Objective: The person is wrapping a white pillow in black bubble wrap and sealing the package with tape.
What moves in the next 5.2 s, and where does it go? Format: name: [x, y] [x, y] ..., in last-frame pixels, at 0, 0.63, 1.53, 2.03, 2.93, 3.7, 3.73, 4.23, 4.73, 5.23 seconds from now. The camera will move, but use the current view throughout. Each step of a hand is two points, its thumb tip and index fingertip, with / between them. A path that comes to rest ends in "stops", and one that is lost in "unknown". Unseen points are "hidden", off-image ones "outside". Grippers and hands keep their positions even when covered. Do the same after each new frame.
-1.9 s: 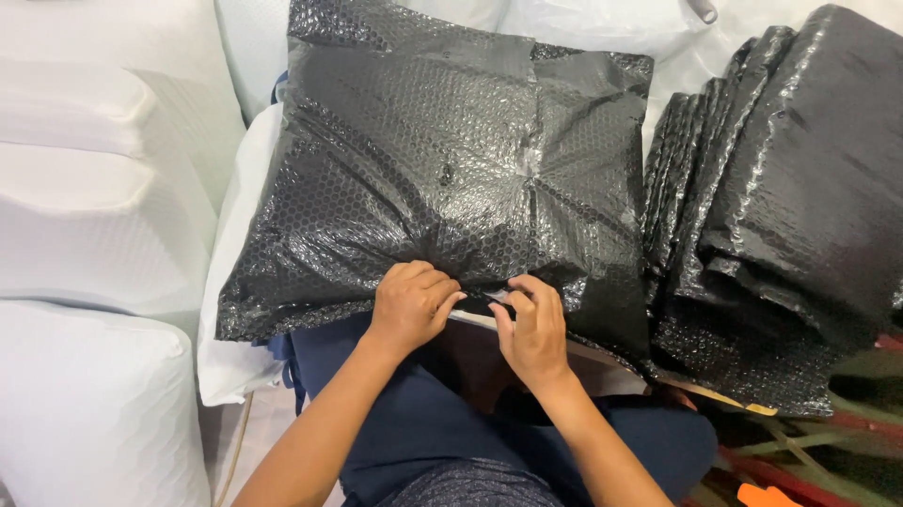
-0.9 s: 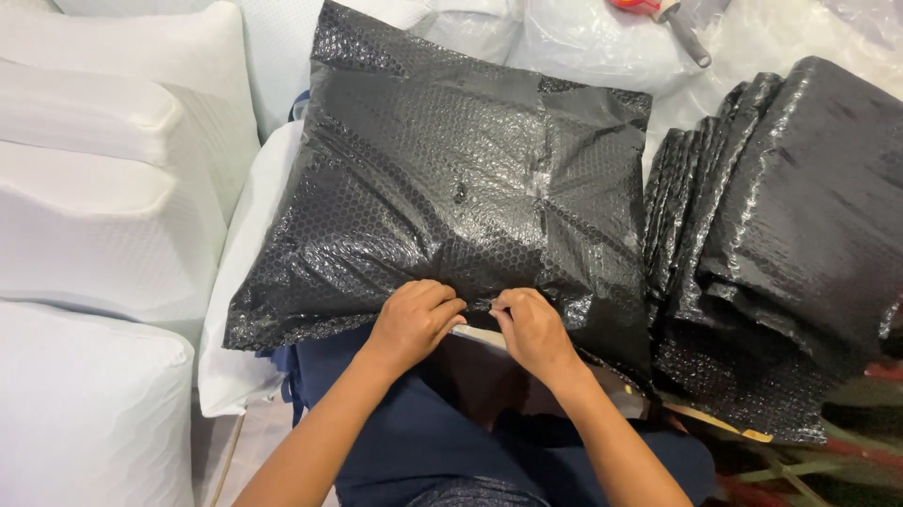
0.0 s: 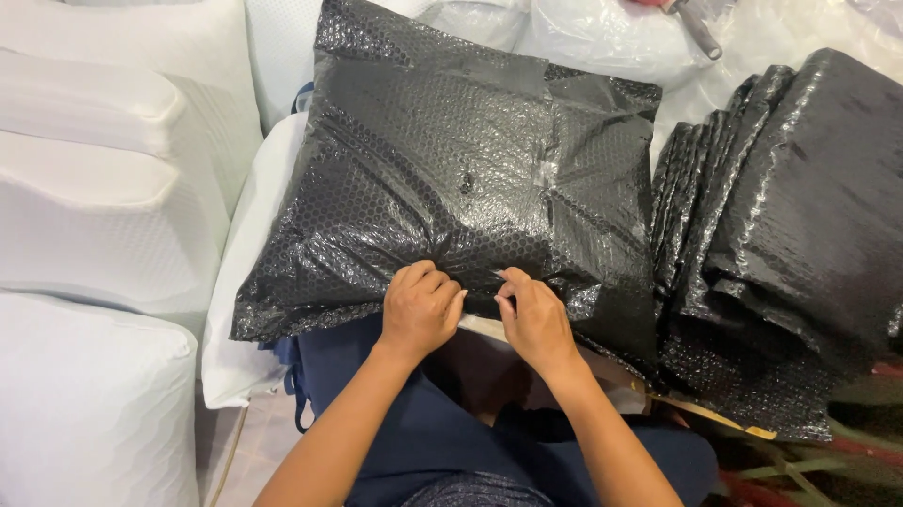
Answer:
right hand: [501, 297]/[503, 276] [497, 311]/[507, 295] [493, 317]/[495, 316] [492, 301]/[489, 304] [492, 299]/[493, 298] [486, 306]/[489, 307] [486, 304]/[489, 306] [485, 297]/[490, 294] [487, 292]/[497, 288] [489, 293]/[501, 288]

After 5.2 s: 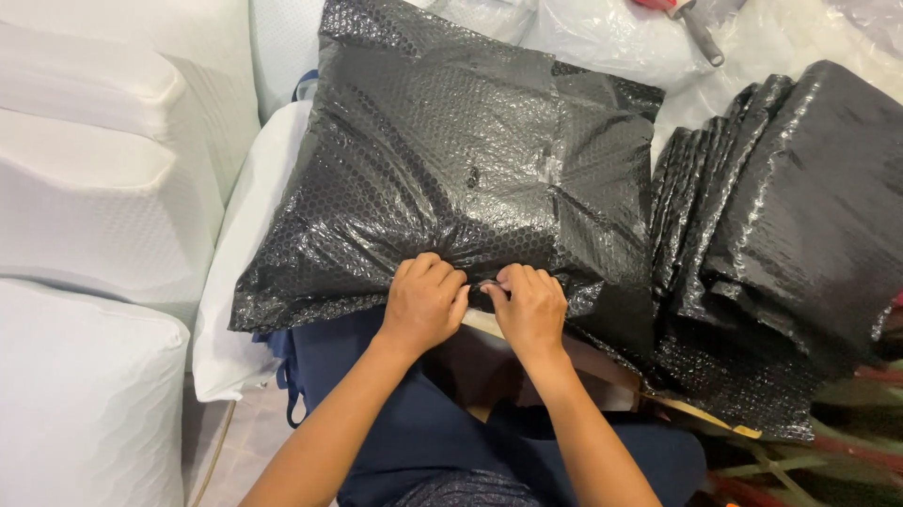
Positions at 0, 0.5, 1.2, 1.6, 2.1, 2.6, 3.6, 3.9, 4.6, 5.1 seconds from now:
pillow wrapped in black bubble wrap: [468, 177] [468, 178] [470, 177] [470, 177] [476, 184] [477, 188] [478, 189] [481, 186] [506, 188] [490, 189]
left hand: [469, 287]/[462, 282] [478, 280]/[459, 260] [481, 277]/[459, 257] [480, 279]/[459, 257] [483, 280]/[459, 258] [481, 279]/[459, 260] [482, 301]/[479, 256] [481, 301]/[476, 255] [333, 303]/[352, 295] [239, 327]/[238, 293]
right hand: [491, 290]/[504, 286] [494, 289]/[508, 282] [501, 280]/[521, 276] [508, 275]/[523, 276] [509, 282]/[526, 279] [521, 283]/[528, 287] [649, 372]/[654, 366] [657, 362]/[658, 363] [636, 373]/[652, 365] [396, 310]/[391, 288]

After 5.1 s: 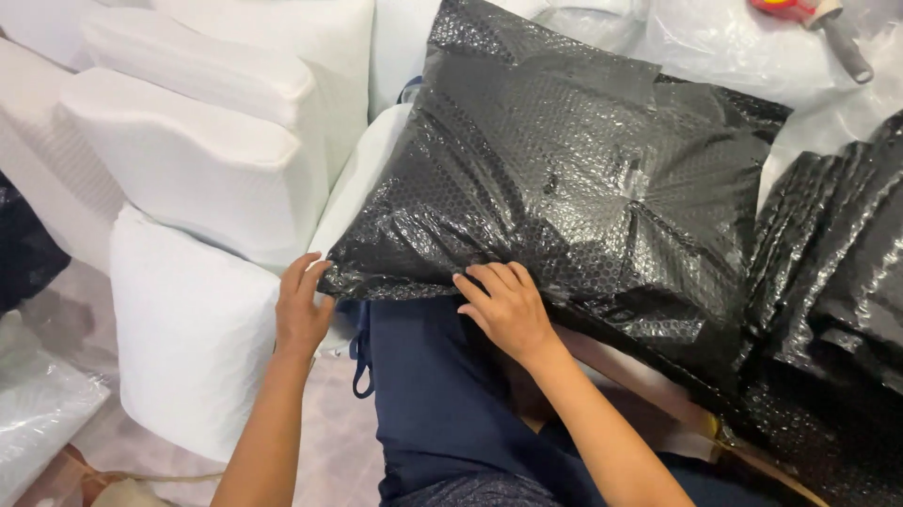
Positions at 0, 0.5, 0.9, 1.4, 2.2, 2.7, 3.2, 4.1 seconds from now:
pillow wrapped in black bubble wrap: [567, 197] [558, 192] [561, 193] [559, 191] [545, 196] [553, 182] stops
yellow and red tape dispenser: [785, 6] [785, 6] [785, 6] [785, 6] [785, 6] outside outside [618, 332]
left hand: [324, 295]/[328, 265] [345, 224]/[347, 224] [352, 202]/[357, 207] [361, 201]/[366, 212] [460, 262]/[445, 233] unknown
right hand: [458, 300]/[457, 278] [471, 273]/[464, 273] [460, 272]/[463, 271] [456, 271]/[462, 275] [755, 95]/[784, 92] outside [798, 10]/outside [701, 344]/[711, 309]

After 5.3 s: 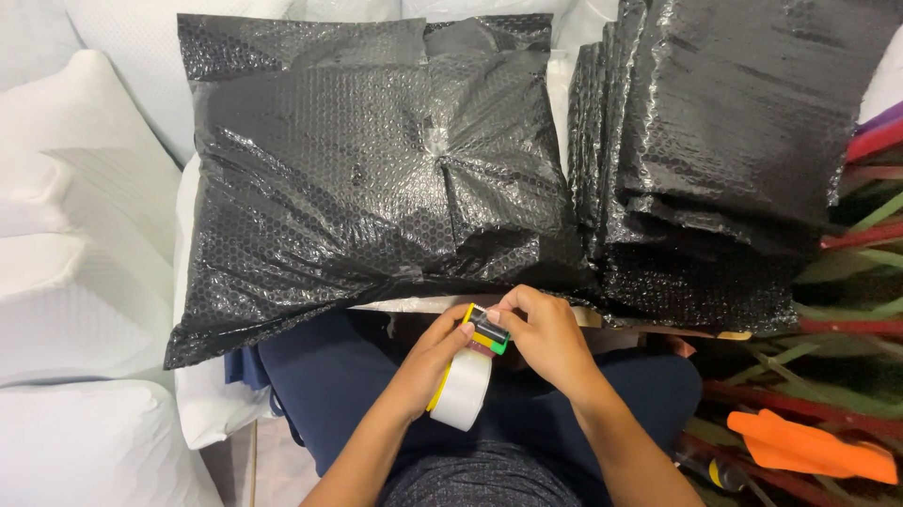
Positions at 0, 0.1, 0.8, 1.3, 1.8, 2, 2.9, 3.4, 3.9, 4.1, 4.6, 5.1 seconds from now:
yellow and red tape dispenser: [467, 366] [464, 368] [448, 375] [436, 373] [433, 379] [430, 380] [416, 376] [412, 370] [415, 354] [416, 343] [380, 253] [435, 212]
left hand: [472, 326]/[487, 315] [470, 327]/[486, 318] [467, 336]/[478, 319] [454, 341]/[471, 317] [454, 344]/[466, 331] [453, 346]/[465, 337] [441, 349]/[450, 338] [436, 343]/[445, 333] [438, 330]/[444, 312] [436, 323]/[439, 300] [366, 212]/[381, 196] [380, 152]/[432, 171]
right hand: [495, 313]/[499, 322] [493, 314]/[500, 324] [487, 314]/[492, 321] [475, 314]/[482, 323] [475, 319]/[479, 329] [472, 320]/[477, 332] [452, 333]/[457, 338] [447, 324]/[453, 331] [445, 312]/[453, 316] [441, 303]/[450, 307] [467, 269]/[466, 275] [441, 266]/[446, 247]

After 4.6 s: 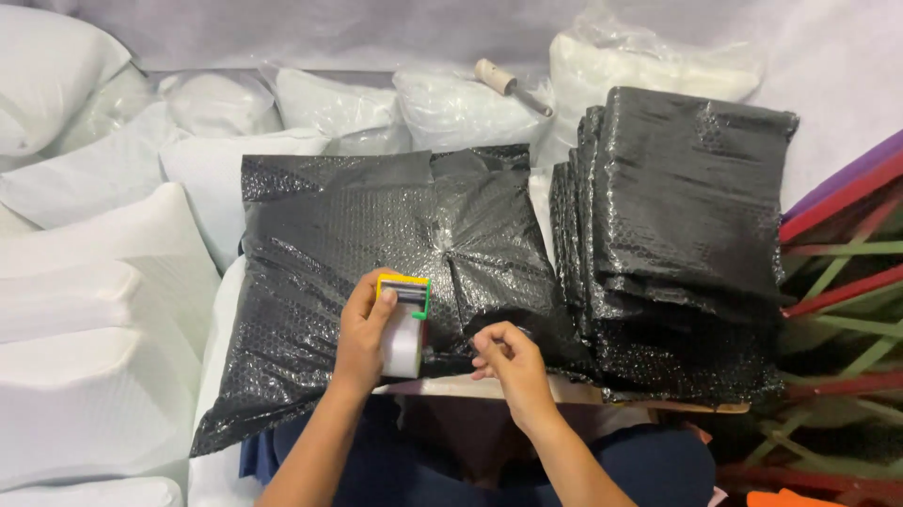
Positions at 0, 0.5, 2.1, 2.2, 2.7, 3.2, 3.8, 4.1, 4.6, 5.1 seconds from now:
yellow and red tape dispenser: [404, 325] [447, 295] [477, 80] stops
small piece of clear tape: [477, 342] hidden hidden hidden [453, 294] [476, 328] [464, 320] [459, 360] [458, 351] [511, 321]
left hand: [393, 292]/[403, 281] [401, 249]/[442, 262] unknown
right hand: [474, 341]/[474, 347] [452, 336]/[456, 321] [493, 67]/[507, 69] [472, 90]/[488, 83] [445, 295]/[458, 252] [470, 329]/[476, 296] [500, 345]/[495, 304] [493, 336]/[462, 363] [469, 354]/[472, 362] [521, 326]/[520, 321]

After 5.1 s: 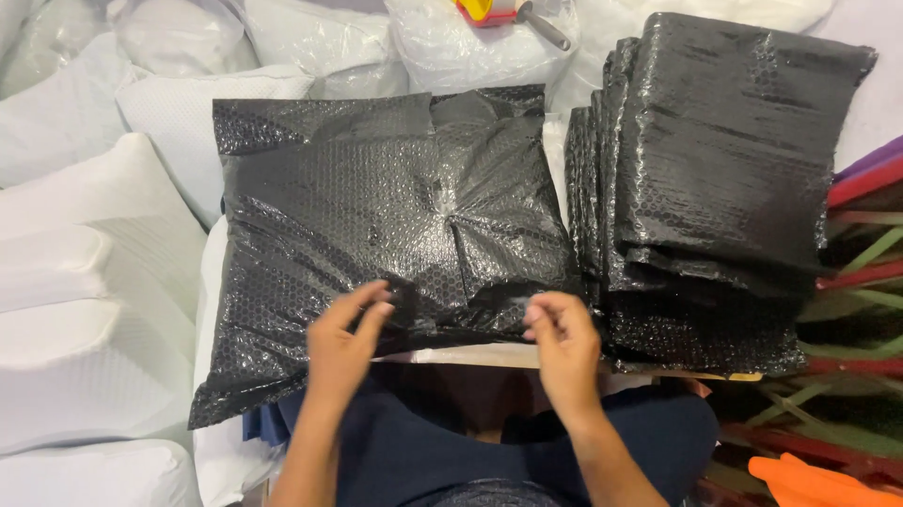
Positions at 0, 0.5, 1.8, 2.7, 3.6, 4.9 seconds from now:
pillow wrapped in black bubble wrap: [389, 231] [393, 233] [351, 261] [351, 259] [350, 258] [344, 257]
small piece of clear tape: [521, 304] [564, 228] [576, 365] [571, 370] [579, 315] hidden
left hand: [384, 308]/[383, 284] [268, 289]/[223, 278] [489, 399]/[490, 342] [518, 400]/[529, 362] [518, 351]/[512, 346] [531, 311]/[530, 297]
right hand: [532, 310]/[531, 304] [537, 265]/[574, 233] [566, 391]/[583, 379] [563, 389]/[582, 372] [552, 347]/[585, 317] [529, 313]/[562, 290]

